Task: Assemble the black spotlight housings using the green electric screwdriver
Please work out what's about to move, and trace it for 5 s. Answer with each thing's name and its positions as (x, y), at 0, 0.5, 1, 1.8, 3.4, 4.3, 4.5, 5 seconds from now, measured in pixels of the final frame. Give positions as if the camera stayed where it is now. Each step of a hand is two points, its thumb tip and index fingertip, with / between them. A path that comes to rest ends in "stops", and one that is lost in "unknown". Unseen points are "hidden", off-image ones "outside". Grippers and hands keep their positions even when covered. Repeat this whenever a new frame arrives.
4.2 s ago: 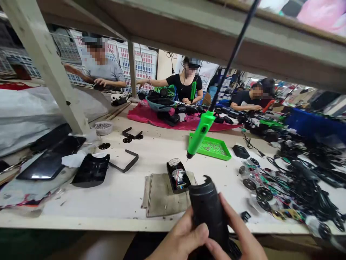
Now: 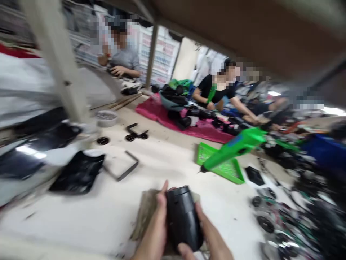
black spotlight housing cover: (184, 218) (184, 215) (184, 212) (189, 219) (186, 210) (205, 246) (218, 257) (207, 245)
black spotlight body with cord: hidden hidden hidden hidden (181, 221) (205, 217) (219, 229) (206, 231)

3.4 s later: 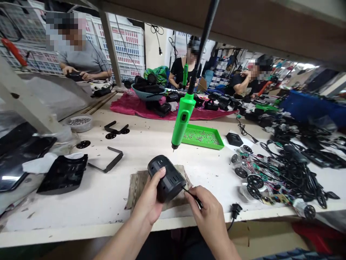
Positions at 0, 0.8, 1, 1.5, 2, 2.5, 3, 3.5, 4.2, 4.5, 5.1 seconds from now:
black spotlight housing cover: (168, 178) (180, 195) (186, 198) (182, 196) (173, 185) (174, 180) (181, 191) (177, 199) (140, 204) (145, 200) (145, 197)
black spotlight body with cord: (164, 187) (179, 177) (187, 180) (181, 186) (170, 192) (174, 184) (181, 194) (177, 201) (140, 207) (145, 204) (145, 200)
left hand: (163, 167)/(164, 166) (189, 202)/(171, 167) (192, 207)/(178, 166) (190, 195)/(177, 169) (170, 178)/(160, 163) (176, 185)/(165, 167) (185, 216)/(176, 174) (185, 221)/(175, 184) (139, 193)/(144, 186) (145, 192)/(148, 185) (142, 189)/(145, 179)

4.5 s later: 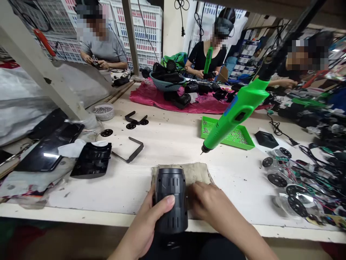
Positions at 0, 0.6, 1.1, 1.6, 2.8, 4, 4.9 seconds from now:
black spotlight housing cover: (171, 200) (170, 196) (171, 196) (173, 194) (149, 191) (174, 189) (173, 184)
black spotlight body with cord: (171, 204) (170, 199) (171, 200) (173, 197) (149, 195) (174, 193) (173, 188)
left hand: (173, 192)/(172, 182) (169, 188)/(168, 175) (171, 187)/(169, 175) (175, 186)/(170, 176) (146, 183)/(150, 180) (185, 187)/(176, 173) (173, 177)/(172, 173)
right hand: (197, 197)/(194, 199) (183, 178)/(181, 178) (203, 180)/(197, 170) (204, 183)/(203, 186) (179, 201)/(177, 206) (181, 178)/(173, 179) (229, 185)/(222, 180)

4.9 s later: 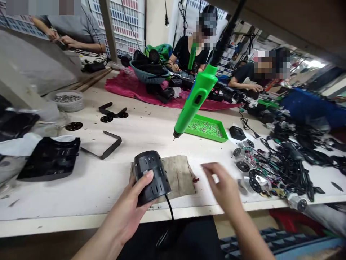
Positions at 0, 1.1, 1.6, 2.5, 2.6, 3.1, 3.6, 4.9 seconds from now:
black spotlight housing cover: (152, 177) (162, 169) (160, 165) (163, 172) (163, 169) (162, 183) (163, 187) (170, 183)
black spotlight body with cord: (152, 181) (162, 173) (159, 169) (162, 175) (163, 173) (162, 186) (163, 190) (169, 187)
green electric screwdriver: (195, 102) (195, 102) (195, 102) (195, 102) (195, 102) (203, 119) (224, 136) (228, 160)
left hand: (152, 170)/(152, 166) (165, 163)/(162, 162) (170, 162)/(162, 161) (172, 163)/(162, 159) (172, 165)/(162, 159) (163, 174)/(162, 165) (164, 179)/(157, 169) (179, 183)/(170, 169)
right hand: (205, 172)/(199, 169) (186, 172)/(186, 174) (166, 182)/(163, 185) (178, 163)/(156, 160) (183, 162)/(163, 157) (227, 103)/(188, 104) (228, 139)/(220, 123) unknown

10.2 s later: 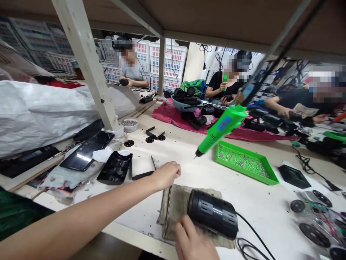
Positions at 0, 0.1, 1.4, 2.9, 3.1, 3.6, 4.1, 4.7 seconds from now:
black spotlight housing cover: (213, 214) (213, 214) hidden (199, 195) (205, 200) (212, 209) (210, 205) (208, 205)
black spotlight body with cord: (212, 220) (212, 220) hidden (200, 202) (206, 206) (213, 214) (211, 210) (209, 210)
black U-shaped metal bracket: (143, 174) (143, 174) (141, 171) (234, 227) (236, 222) (230, 220) (229, 214) (230, 215)

